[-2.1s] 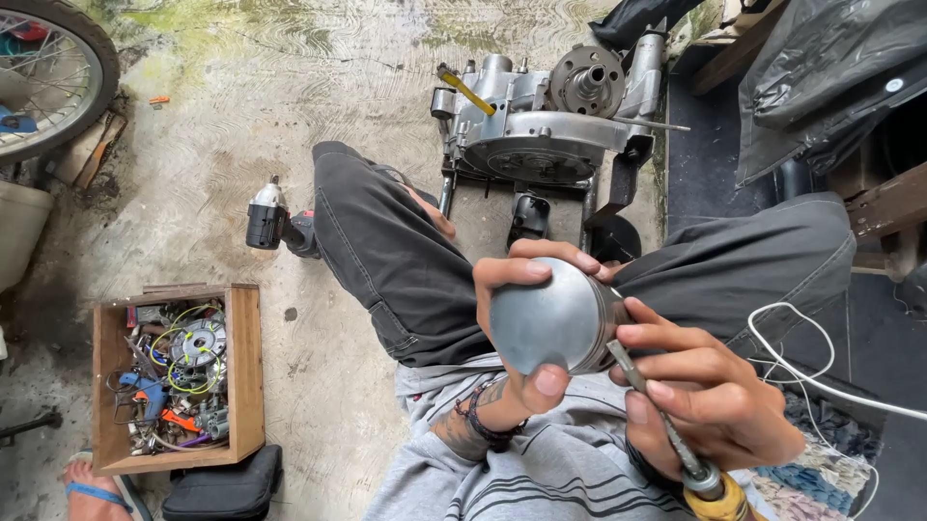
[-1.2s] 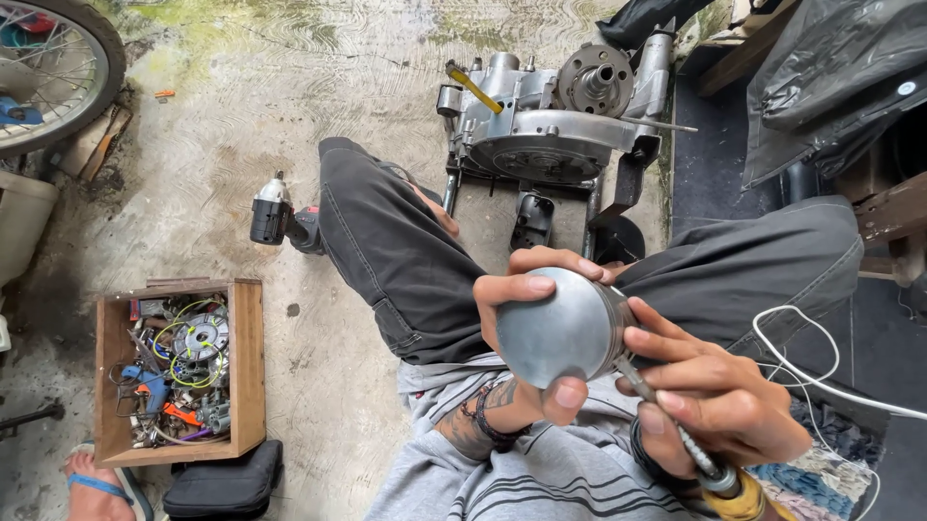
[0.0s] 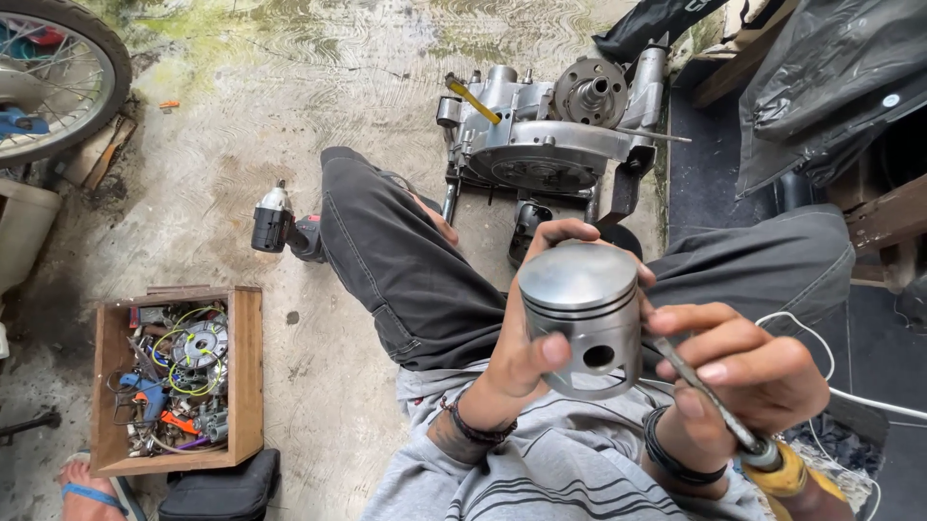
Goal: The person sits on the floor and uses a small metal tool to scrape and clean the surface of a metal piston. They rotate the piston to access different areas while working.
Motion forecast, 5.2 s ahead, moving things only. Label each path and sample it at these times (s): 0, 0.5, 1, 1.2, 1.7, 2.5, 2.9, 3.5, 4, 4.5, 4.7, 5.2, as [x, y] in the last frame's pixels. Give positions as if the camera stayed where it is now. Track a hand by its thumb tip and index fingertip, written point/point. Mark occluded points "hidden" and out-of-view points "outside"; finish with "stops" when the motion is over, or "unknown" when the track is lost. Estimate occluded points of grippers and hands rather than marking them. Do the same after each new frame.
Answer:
silver metal piston: [582, 316] [591, 320] [569, 319] [548, 310] [538, 303] [540, 302] [541, 302] stops
yellow-handled flat screwdriver: [750, 443] [734, 462] [700, 463] [677, 468] [663, 460] stops
left hand: [562, 349]/[592, 244] [543, 307]/[611, 215] [544, 356]/[573, 252] [549, 355]/[541, 269] [548, 343]/[526, 271] [555, 336]/[529, 268] [554, 334]/[531, 267] [549, 328]/[533, 264] [551, 339]/[533, 268] [552, 338]/[533, 266] [554, 331]/[533, 265] [554, 322]/[539, 257]
right hand: [686, 384]/[716, 376] [681, 409]/[709, 396] [656, 408]/[670, 400] [625, 420]/[645, 404] [614, 398]/[627, 390] [613, 404]/[629, 395] [613, 404]/[627, 394] [612, 404]/[626, 401] [620, 408]/[634, 400] [618, 410]/[629, 398] [613, 410]/[632, 398] [612, 404]/[630, 402]

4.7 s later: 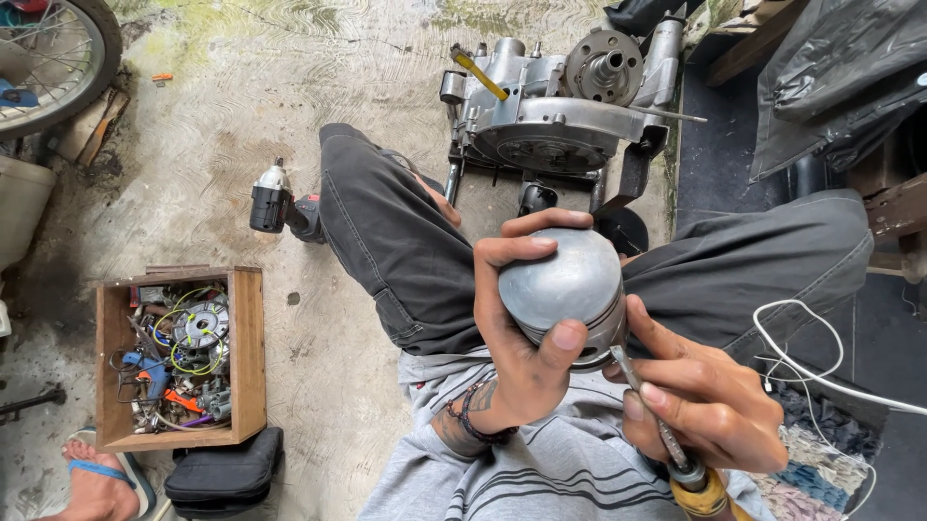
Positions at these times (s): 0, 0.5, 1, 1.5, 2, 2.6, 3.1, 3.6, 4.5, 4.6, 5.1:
yellow-handled flat screwdriver: [681, 460] [681, 462] [690, 462] [686, 462] [685, 462] [687, 459] [686, 460] [697, 460] [689, 462] [687, 461] [724, 461]
right hand: [627, 405]/[648, 394] [625, 399]/[645, 397] [637, 396]/[651, 392] [628, 400]/[640, 396] [634, 402]/[647, 391] [634, 399]/[649, 389] [632, 400]/[645, 392] [640, 398]/[657, 396] [627, 399]/[648, 392] [627, 393]/[645, 391] [685, 403]/[701, 390]

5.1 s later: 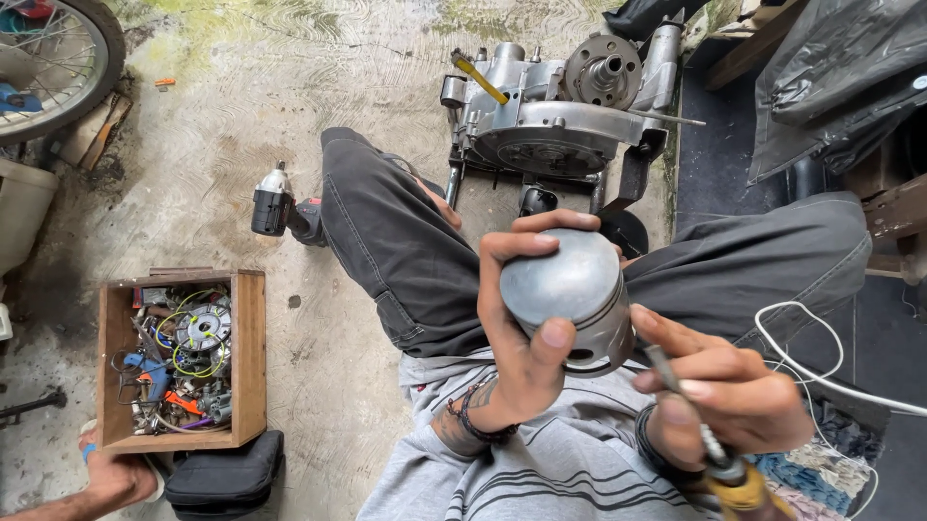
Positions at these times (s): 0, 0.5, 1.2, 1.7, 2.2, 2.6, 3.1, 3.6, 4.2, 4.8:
yellow-handled flat screwdriver: [720, 459] [715, 465] [684, 461] [689, 460] [696, 456] [684, 457] [687, 457] [699, 457] [679, 458] [671, 455]
left hand: [561, 331]/[553, 248] [565, 311]/[565, 243] [564, 325]/[544, 252] [568, 321]/[545, 252] [564, 318]/[546, 248] [567, 326]/[541, 255] [567, 310]/[549, 245] [565, 313]/[546, 248] [567, 321]/[544, 251] [561, 321]/[542, 252]
right hand: [681, 401]/[697, 389] [648, 402]/[689, 377] [621, 397]/[639, 383] [621, 394]/[642, 381] [625, 393]/[644, 382] [621, 397]/[641, 380] [619, 391]/[641, 381] [640, 401]/[655, 392] [624, 394]/[643, 380] [620, 400]/[644, 382]

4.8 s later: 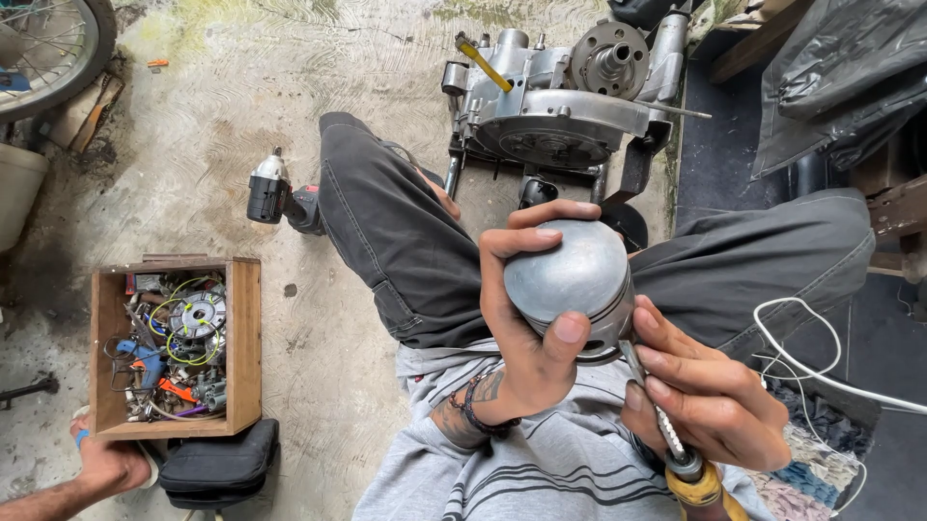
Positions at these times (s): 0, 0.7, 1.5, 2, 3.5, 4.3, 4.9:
silver metal piston: [568, 287] [560, 283] [558, 285] [564, 285] [562, 288] [570, 281] [599, 282]
yellow-handled flat screwdriver: [679, 454] [666, 447] [670, 449] [679, 451] [674, 451] [691, 453] [765, 402]
left hand: [576, 318]/[554, 245] [572, 310]/[545, 241] [572, 314]/[544, 245] [577, 313]/[548, 242] [570, 319]/[547, 246] [573, 296]/[560, 235] [626, 308]/[602, 215]
right hand: [627, 398]/[652, 380] [616, 381]/[638, 370] [621, 387]/[640, 375] [621, 387]/[646, 374] [618, 387]/[641, 376] [619, 391]/[635, 376] [768, 305]/[792, 326]

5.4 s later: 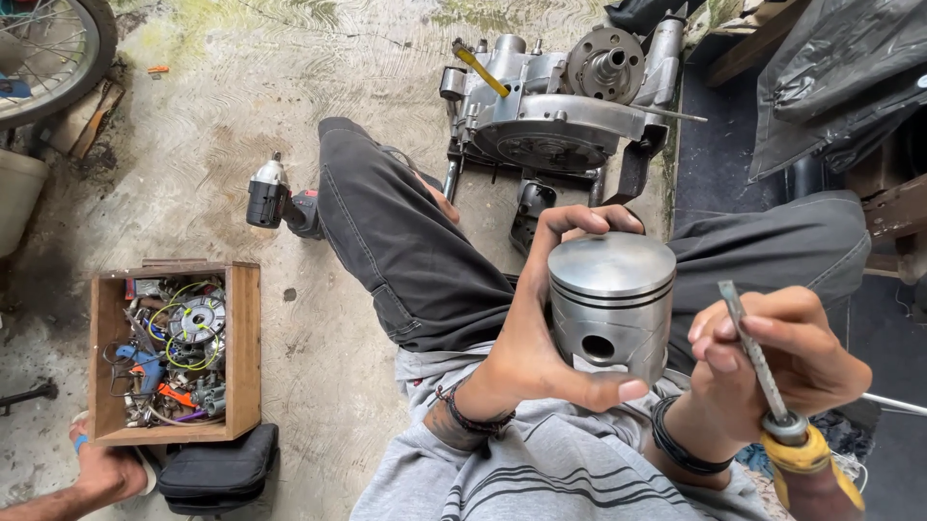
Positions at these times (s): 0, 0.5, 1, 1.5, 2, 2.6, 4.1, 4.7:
silver metal piston: [611, 307] [569, 309] [557, 312] [554, 307] [562, 301] [564, 311] [567, 292] [572, 304]
yellow-handled flat screwdriver: [782, 417] [713, 477] [694, 474] [690, 469] [710, 471] [719, 469] [702, 462] [717, 462]
left hand: [632, 385]/[601, 236] [565, 357]/[540, 266] [562, 369]/[533, 277] [554, 352]/[529, 275] [559, 338]/[537, 266] [571, 361]/[536, 282] [565, 318]/[546, 253] [585, 352]/[549, 275]
right hand: [711, 337]/[748, 325] [649, 427]/[686, 417] [627, 429]/[660, 415] [621, 416]/[650, 413] [626, 417]/[648, 407] [648, 415]/[678, 410] [623, 399]/[646, 397] [649, 408]/[681, 409]

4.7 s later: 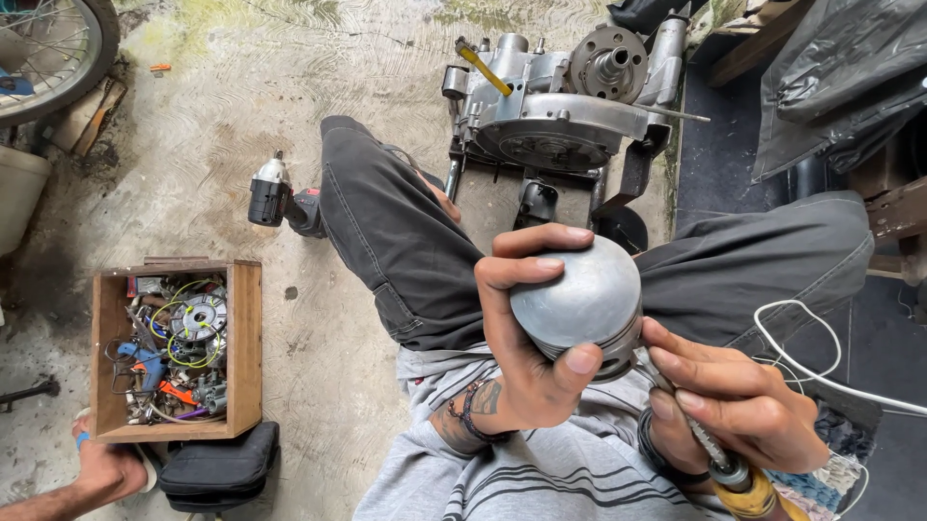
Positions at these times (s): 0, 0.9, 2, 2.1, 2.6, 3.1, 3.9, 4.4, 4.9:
silver metal piston: [577, 302] [573, 296] [582, 291] [585, 286] [614, 287] [601, 304] [576, 306] [579, 301] [585, 287]
yellow-handled flat screwdriver: [721, 462] [712, 461] [715, 457] [728, 454] [789, 439] [748, 472] [721, 466] [726, 461] [726, 456]
left hand: [590, 351]/[553, 274] [579, 335]/[550, 264] [588, 318]/[557, 256] [589, 313]/[561, 250] [590, 284]/[598, 228] [633, 370]/[573, 260] [601, 365]/[548, 288] [603, 352]/[553, 278] [610, 330]/[559, 264]
right hand: [653, 407]/[684, 408] [636, 400]/[665, 403] [636, 387]/[666, 392] [643, 383]/[672, 388] [747, 406]/[750, 369] [688, 394]/[712, 396] [658, 393]/[676, 397] [654, 388]/[673, 392] [650, 382]/[667, 382]

